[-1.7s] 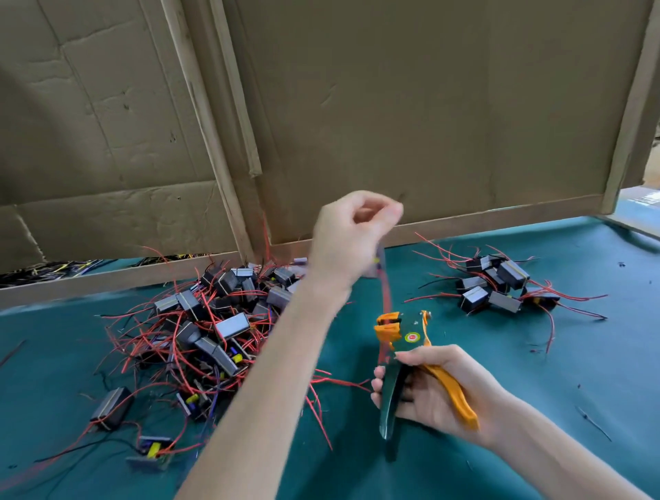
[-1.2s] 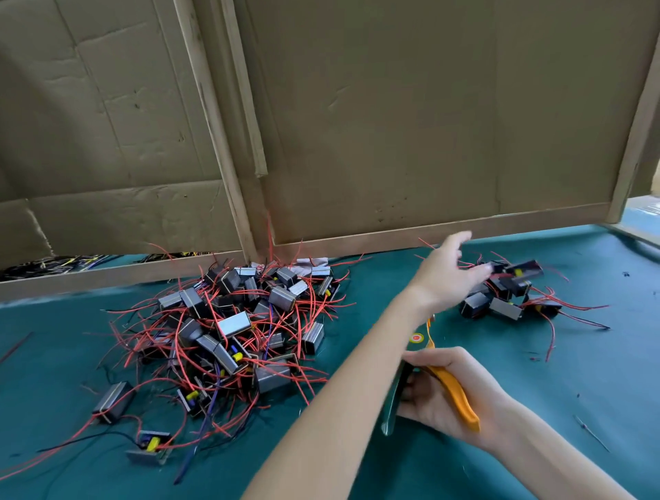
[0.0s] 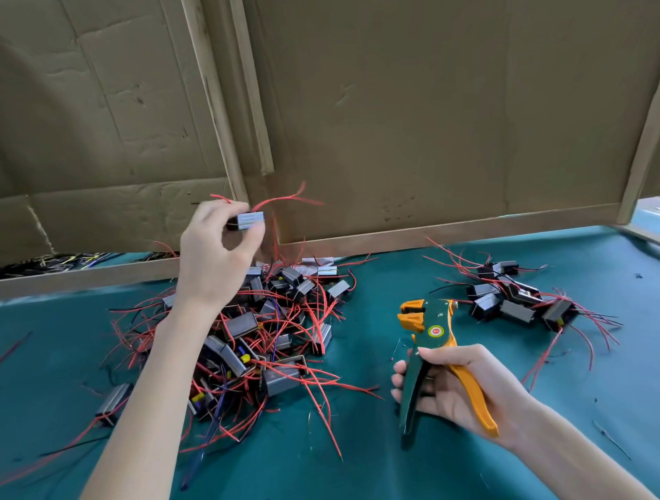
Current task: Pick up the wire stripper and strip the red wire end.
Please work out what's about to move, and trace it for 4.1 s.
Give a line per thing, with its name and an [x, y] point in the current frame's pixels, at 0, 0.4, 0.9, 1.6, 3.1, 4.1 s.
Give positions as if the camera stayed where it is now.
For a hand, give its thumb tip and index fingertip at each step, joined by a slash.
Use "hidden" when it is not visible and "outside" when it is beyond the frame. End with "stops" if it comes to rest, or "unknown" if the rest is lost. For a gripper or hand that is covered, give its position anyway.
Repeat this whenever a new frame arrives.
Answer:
green and orange wire stripper: [433, 339] [439, 332] [442, 325] [434, 329] [441, 341] [448, 328]
small grey module with wires: [247, 221] [286, 278] [332, 283] [340, 286] [337, 326] hidden
left hand: [256, 222]/[253, 212] [291, 246]/[281, 229] [343, 273]/[357, 268] [377, 282]/[381, 283] [384, 301]/[376, 310] [365, 311]/[383, 304]
right hand: [415, 362]/[401, 360] [418, 357]/[406, 353] [417, 357]/[405, 341] [407, 359]/[385, 355] [404, 390]/[405, 389] [405, 361]/[404, 358]

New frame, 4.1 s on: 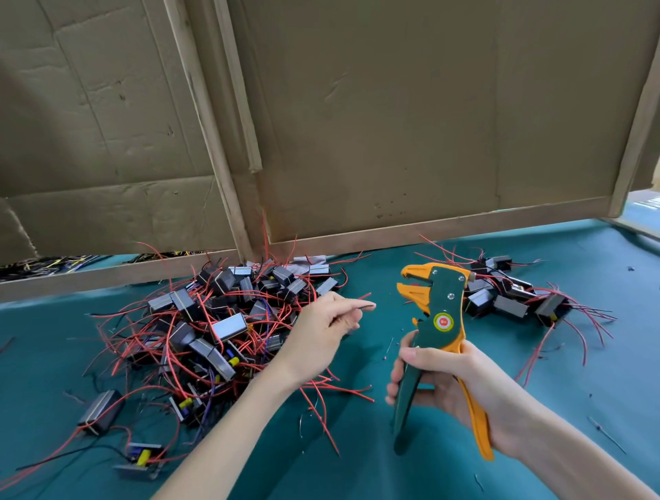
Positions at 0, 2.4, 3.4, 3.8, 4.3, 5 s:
green and orange wire stripper: [440, 327] [424, 341] stops
small grey module with wires: hidden hidden [307, 324] [307, 340] [311, 334] [323, 305]
left hand: [356, 310]/[375, 302] [441, 259]/[459, 256] [302, 292]/[301, 301] [312, 339]/[309, 330] [313, 328]/[308, 325] [336, 316]/[339, 286]
right hand: [397, 361]/[396, 358] [357, 394]/[352, 398] [402, 370]/[397, 376] [402, 370]/[392, 366] stops

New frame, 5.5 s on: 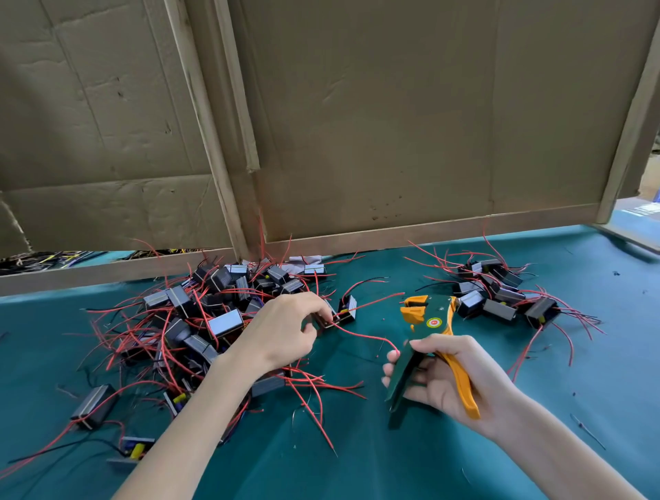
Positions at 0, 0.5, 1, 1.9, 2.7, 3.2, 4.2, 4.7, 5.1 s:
green and orange wire stripper: [432, 330] [435, 328] [438, 324] [425, 336] [423, 344] [427, 336] [422, 341] [420, 352] [413, 337]
small grey module with wires: [312, 323] [322, 328] [318, 311] [332, 314] [310, 295] [317, 317] [331, 318] [318, 304] [308, 294]
left hand: [306, 322]/[333, 320] [316, 304]/[315, 296] [313, 289]/[317, 295] [361, 294]/[363, 297] [355, 308]/[357, 312] [344, 279]/[342, 297] [357, 299]/[360, 308] [351, 308]/[355, 315] [337, 255]/[348, 255]
right hand: [409, 353]/[403, 352] [412, 350]/[410, 350] [414, 344]/[411, 340] [391, 389]/[384, 375] [387, 390]/[387, 381] [378, 379]/[392, 386] [380, 388]/[380, 382] [372, 405]/[390, 404] [371, 377]/[372, 374]

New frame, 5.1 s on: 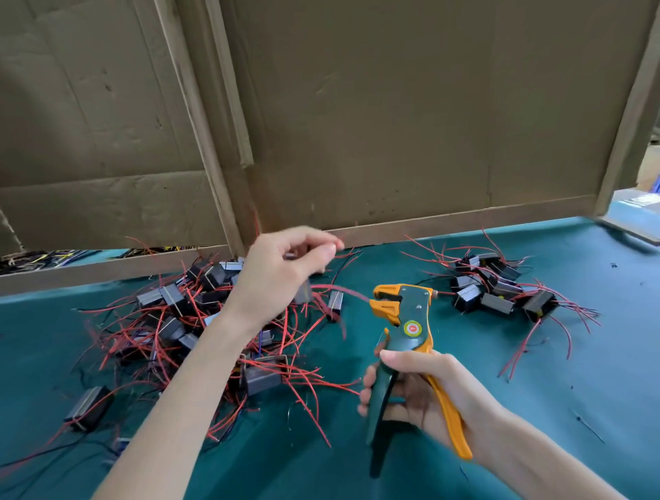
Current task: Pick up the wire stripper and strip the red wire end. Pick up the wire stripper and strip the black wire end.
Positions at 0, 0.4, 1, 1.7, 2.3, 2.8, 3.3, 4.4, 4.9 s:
green and orange wire stripper: [410, 334] [411, 331] [419, 330] [420, 321] [419, 326] [420, 329] [422, 337] [433, 323] [428, 330]
small grey module with wires: [302, 292] [512, 236] [500, 296] stops
small grey module with wires: [335, 303] [335, 303] [337, 308] [315, 299] [301, 326] [303, 335] [300, 337] [324, 328] [317, 333]
left hand: [332, 251]/[343, 251] [490, 230]/[494, 214] [334, 271]/[328, 263] [323, 255]/[321, 251] [351, 276]/[352, 278] [361, 291]/[362, 293] [357, 297]/[359, 300] [365, 278]/[378, 286] [365, 291]/[373, 306]
right hand: [368, 375]/[369, 372] [397, 380]/[379, 359] [388, 355]/[386, 362] [389, 359]/[384, 353] [386, 368]/[381, 353] [384, 375]/[384, 360] [380, 386]/[393, 381] [390, 368]/[389, 354] [394, 382]/[391, 368]

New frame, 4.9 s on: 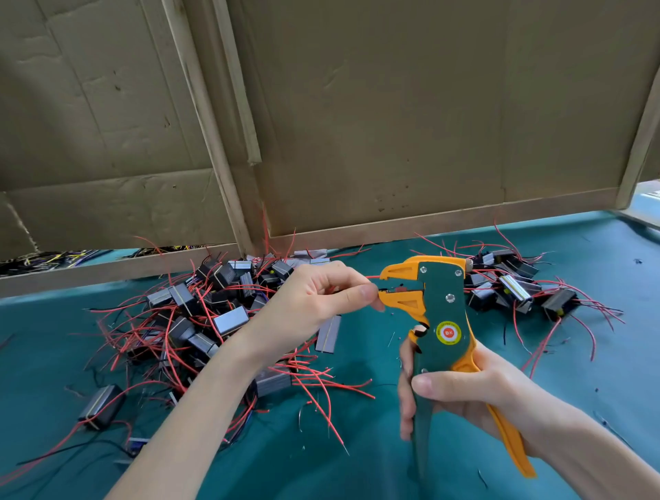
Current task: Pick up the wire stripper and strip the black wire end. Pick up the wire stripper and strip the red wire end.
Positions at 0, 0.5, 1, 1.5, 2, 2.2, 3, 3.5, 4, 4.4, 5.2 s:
green and orange wire stripper: [443, 331] [428, 343] [428, 335] [418, 340] [435, 342] [440, 347] [423, 336] [422, 335] [405, 349] [405, 349] [400, 367]
small grey module with wires: [328, 334] [324, 346] [383, 316] [431, 291] [463, 284] [476, 281] [533, 268] stops
small grey module with wires: hidden hidden hidden hidden hidden hidden hidden [299, 318] [299, 365] hidden hidden
left hand: [377, 290]/[385, 305] [367, 308]/[374, 320] [415, 180]/[430, 182] [461, 248]/[486, 224] [509, 213]/[565, 182] unknown
right hand: [409, 385]/[404, 370] [378, 395]/[391, 395] [400, 378]/[393, 370] [392, 387]/[379, 379] [402, 390]/[374, 378] [408, 382]/[389, 381] [398, 370]/[391, 385] [398, 367]/[390, 382] [385, 401]/[381, 402] [381, 408]/[373, 388] [379, 431]/[371, 409]

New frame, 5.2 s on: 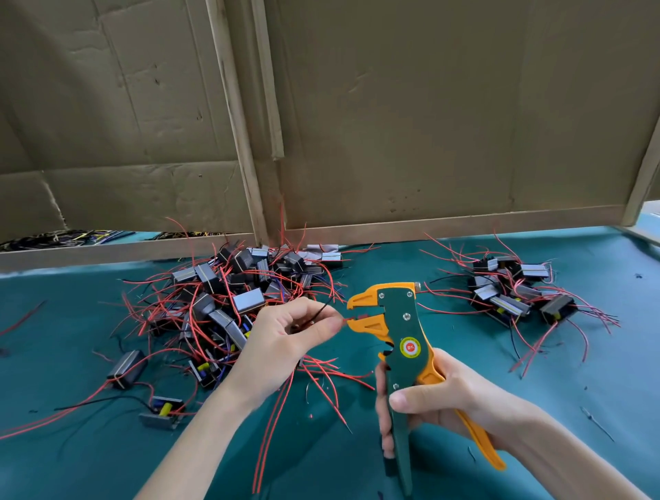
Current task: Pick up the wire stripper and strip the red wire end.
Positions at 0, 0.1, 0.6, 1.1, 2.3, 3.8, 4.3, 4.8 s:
green and orange wire stripper: [405, 346] [406, 348] [404, 346] [409, 340] [403, 351] hidden [424, 329] [422, 328]
small grey module with wires: hidden hidden [302, 360] hidden [295, 338] [488, 248] [477, 248] [477, 248]
small grey module with wires: hidden hidden [294, 260] [294, 260] [294, 260] [294, 260] [302, 264] [311, 267]
left hand: [342, 321]/[343, 325] [341, 323]/[344, 327] [330, 310]/[331, 314] [323, 318]/[318, 325] [341, 324]/[357, 330] [470, 252]/[467, 217] [298, 258]/[309, 257] [302, 249]/[307, 246]
right hand: [383, 400]/[376, 383] [381, 397]/[377, 383] [367, 395]/[376, 397] [372, 390]/[372, 383] [379, 407]/[375, 402] unknown

